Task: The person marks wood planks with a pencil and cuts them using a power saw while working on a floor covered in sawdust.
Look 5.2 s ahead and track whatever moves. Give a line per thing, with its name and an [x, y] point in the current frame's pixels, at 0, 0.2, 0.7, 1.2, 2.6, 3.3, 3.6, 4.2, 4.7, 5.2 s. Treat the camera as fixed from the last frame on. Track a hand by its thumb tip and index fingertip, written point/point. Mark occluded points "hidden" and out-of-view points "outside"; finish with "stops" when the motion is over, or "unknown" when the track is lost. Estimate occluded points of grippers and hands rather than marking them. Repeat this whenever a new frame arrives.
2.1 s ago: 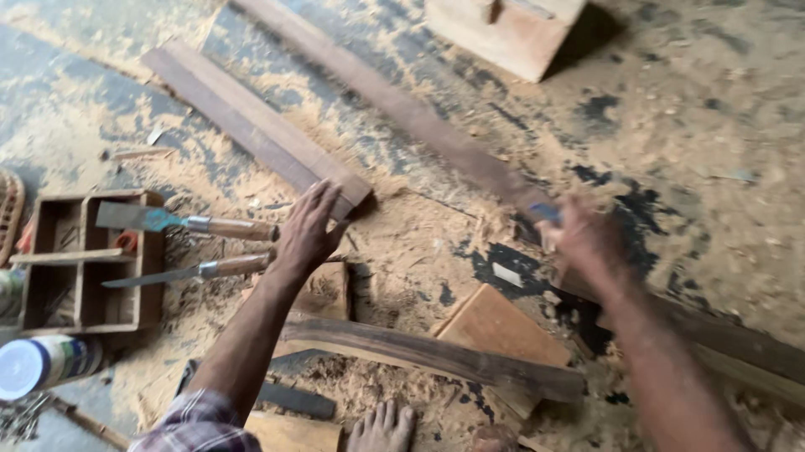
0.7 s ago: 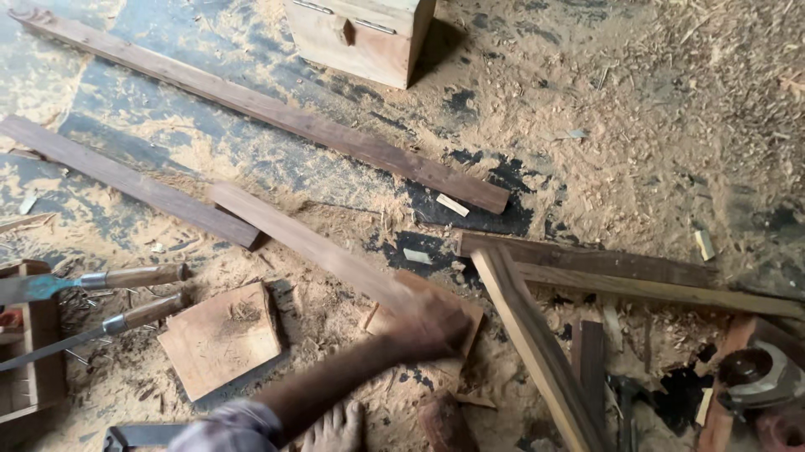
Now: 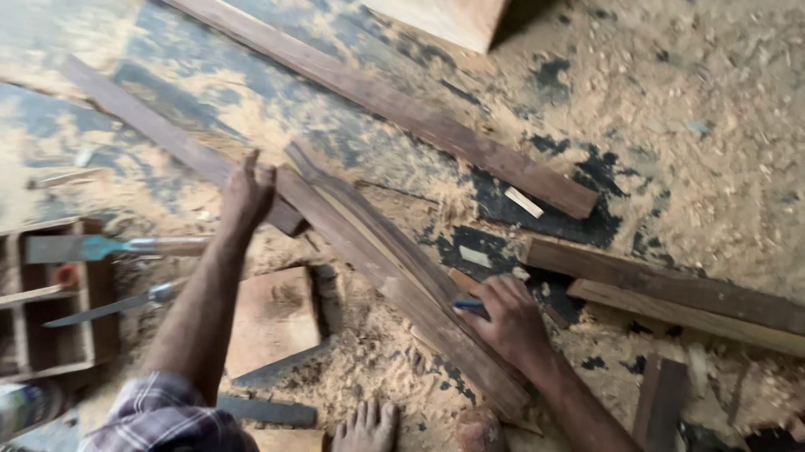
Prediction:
two-tone wood plank with a knot: [400, 257] [391, 263] [435, 270] [371, 314] [375, 312] [378, 340] [378, 337] [380, 332] stops
plain brown wood plank: [392, 286] [381, 290] [427, 301] [374, 346] [376, 343] [376, 336] [371, 334] [383, 332] [382, 343] [387, 351]
blue pen: [469, 305] [527, 368] [578, 381] [524, 332] [537, 305] [541, 327] [533, 327] [533, 324] [526, 338] [537, 348]
left hand: [270, 169]/[254, 152] [259, 161]/[252, 145] [291, 203]/[277, 194] [202, 330]/[190, 328] [358, 365]/[335, 295] [359, 353]/[348, 336] [303, 363]/[299, 314] [239, 351]/[227, 333] [222, 360]/[218, 338] [215, 358]/[218, 336]
right hand: [461, 317]/[478, 293] [509, 376]/[533, 343] [553, 394]/[603, 352] [518, 362]/[540, 303] [521, 311]/[533, 290] [524, 343]/[540, 313] [523, 357]/[526, 298] [529, 333]/[535, 302] [530, 333]/[531, 306] [545, 364]/[534, 319]

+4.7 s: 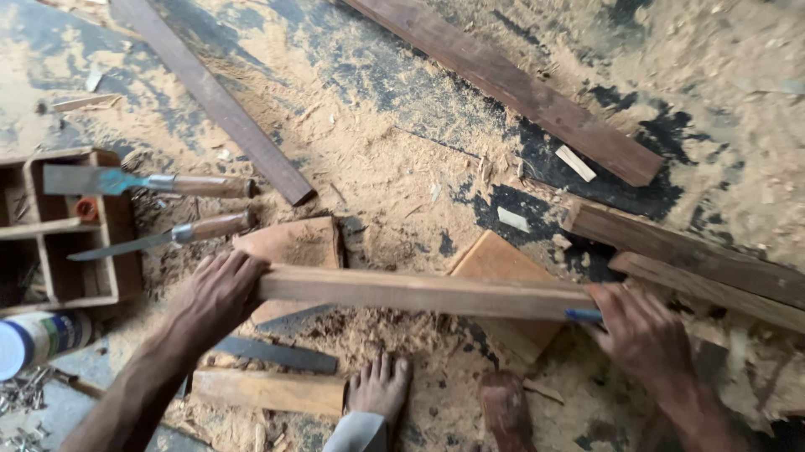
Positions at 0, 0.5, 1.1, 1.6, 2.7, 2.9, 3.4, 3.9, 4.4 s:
plain brown wood plank: [425, 298] [426, 296] [416, 288] [417, 288] [414, 289] [415, 288] [407, 291] [414, 289] [418, 295]
blue pen: [584, 315] [591, 326] [589, 302] [582, 293] [587, 299] [588, 298] [595, 308] [598, 305] [603, 313]
left hand: [264, 292]/[260, 270] [257, 289]/[260, 268] [261, 283]/[257, 271] [262, 280]/[252, 269] [269, 299]/[248, 264] [251, 285]/[247, 261] [258, 287]/[251, 267] [257, 283]/[250, 264] [267, 281]/[261, 263]
right hand: [587, 311]/[596, 282] [596, 344]/[594, 296] [586, 315]/[592, 288] [584, 313]/[584, 279] [577, 312]/[593, 286] [578, 311]/[592, 287] [587, 315]/[606, 290] [595, 318]/[613, 291] [598, 321]/[615, 295]

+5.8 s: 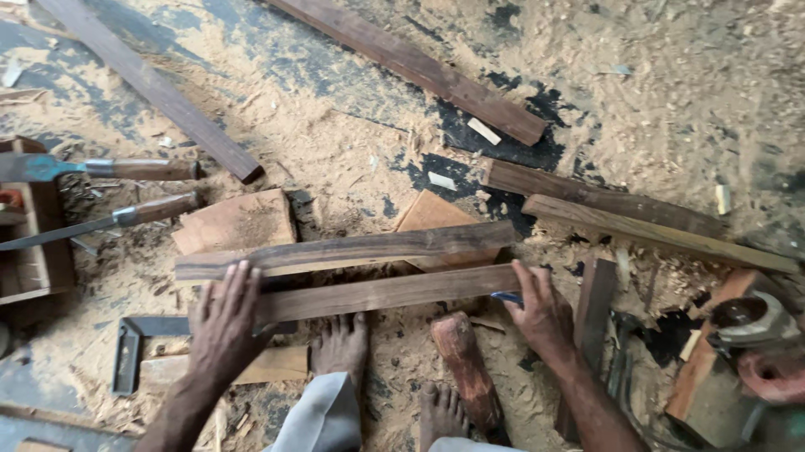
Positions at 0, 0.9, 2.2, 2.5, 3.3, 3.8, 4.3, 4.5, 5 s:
two-tone wood plank with a knot: [348, 251] [344, 256] [349, 256] [358, 256] [362, 251] [361, 252] [362, 272] [364, 274] [360, 266]
blue pen: [508, 298] [495, 248] [519, 266] [461, 255] [450, 247] [461, 248] [456, 267] [417, 274] [438, 263]
left hand: [279, 329]/[260, 270] [333, 324]/[337, 285] [280, 302]/[248, 257] [304, 273]/[291, 231] [311, 270]/[296, 246] [311, 272]/[295, 246] [322, 316]/[297, 266] [318, 322]/[293, 272] [300, 317]/[269, 274]
right hand: [503, 304]/[516, 263] [491, 252]/[501, 230] [522, 249]/[503, 264] [431, 252]/[431, 253] [420, 247]/[419, 243] [427, 247]/[428, 243] [429, 272]/[424, 269] [391, 278]/[392, 274] [414, 264]/[414, 264]

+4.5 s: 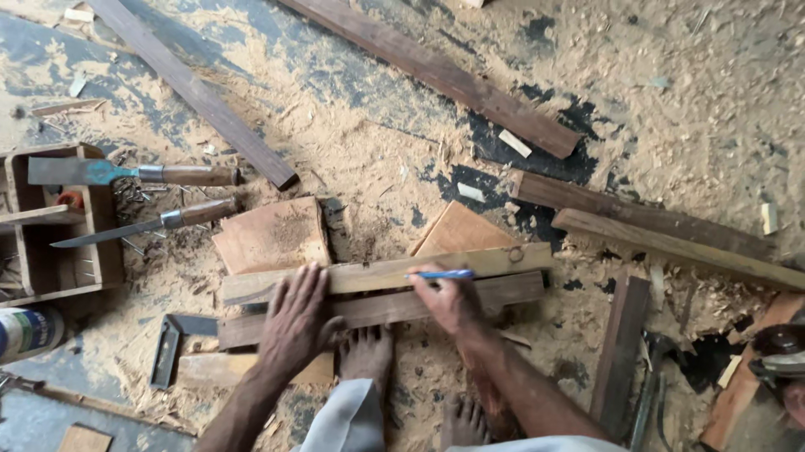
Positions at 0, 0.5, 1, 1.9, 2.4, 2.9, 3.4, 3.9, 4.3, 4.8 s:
two-tone wood plank with a knot: [387, 274] [384, 265] [388, 270] [385, 250] stops
plain brown wood plank: [384, 309] [384, 309] [384, 309] [386, 300] [389, 292] [389, 295] [392, 291] [388, 283] [392, 274] [384, 281]
blue pen: [441, 275] [462, 264] [479, 272] [570, 297] [567, 297] [559, 294] [573, 290] [562, 301] [629, 382] [532, 360]
left hand: [343, 320]/[320, 270] [326, 314]/[297, 271] [354, 291]/[347, 251] [349, 331]/[342, 279] [313, 314]/[306, 279] [226, 328]/[212, 316] [227, 311]/[225, 301] [208, 300]/[220, 292] [233, 298]/[222, 280] [220, 299]/[227, 304]
right hand: [416, 278]/[416, 275] [439, 265]/[438, 265] [455, 272]/[455, 272] [549, 283]/[552, 268] [547, 285]/[552, 287] [533, 284]/[541, 258] [549, 272]/[550, 272] [538, 288]/[554, 272] [601, 356]/[611, 333] [510, 350]/[501, 329]

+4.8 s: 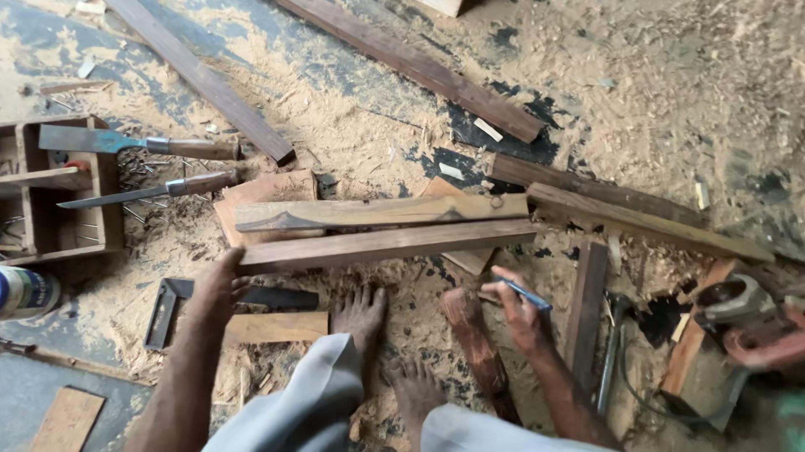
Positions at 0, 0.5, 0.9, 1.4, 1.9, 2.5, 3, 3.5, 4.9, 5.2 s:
plain brown wood plank: [387, 245] [386, 244] [383, 235] [375, 240] [382, 243] [388, 241] [393, 252] [397, 245] [417, 249] [412, 252]
blue pen: [522, 293] [489, 276] [487, 276] [474, 280] [434, 251] [451, 245] [462, 263] [478, 245] [464, 248] [510, 251]
left hand: [240, 251]/[244, 261] [220, 253]/[231, 261] [288, 271]/[261, 239] [308, 278]/[296, 232] [252, 267]/[233, 236] [255, 260]/[234, 237] [244, 258]/[242, 256] [267, 280]/[252, 258] [287, 269]/[285, 238] [281, 262]/[282, 240]
right hand: [503, 284]/[495, 271] [469, 276]/[464, 264] [468, 275]/[463, 265] [460, 272]/[454, 259] [417, 250]/[415, 240] [429, 241]/[421, 235] [449, 266]/[452, 236] [466, 251]/[469, 220] [447, 246]/[444, 244] [487, 249]/[483, 245]

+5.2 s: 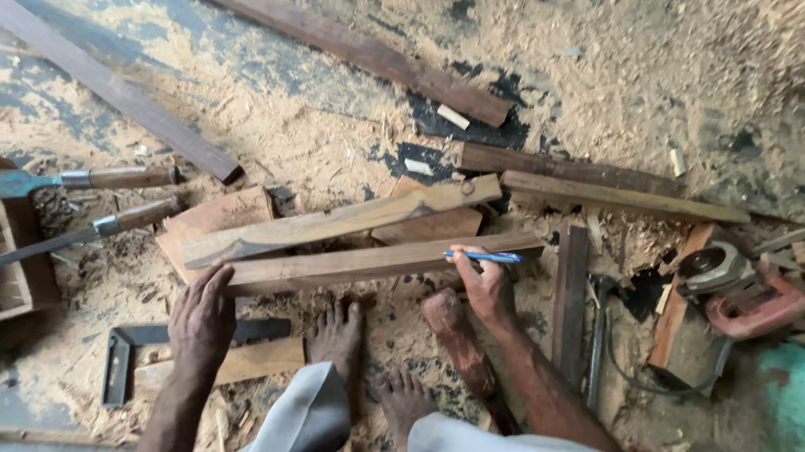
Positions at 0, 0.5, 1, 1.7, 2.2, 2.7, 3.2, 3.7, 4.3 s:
plain brown wood plank: [380, 262] [395, 272] [398, 270] [374, 271] [354, 247] [354, 246] [356, 247] stops
blue pen: [484, 256] [425, 282] [442, 281] [545, 258] [516, 230] [517, 231] [518, 226] [520, 233] [525, 244]
left hand: [233, 295]/[230, 271] [299, 312]/[289, 271] [316, 320]/[317, 279] [221, 303]/[210, 302] [199, 281]/[186, 282] [195, 279]/[184, 267] [198, 277]/[191, 261] [188, 280]/[183, 261] [363, 284]/[340, 211]
right hand: [460, 257]/[455, 251] [409, 285]/[406, 278] [422, 278]/[419, 273] [528, 248]/[539, 234] [494, 224]/[505, 205] [500, 223]/[509, 205] [497, 220]/[510, 197] [498, 227]/[508, 209] [505, 236]/[515, 220]

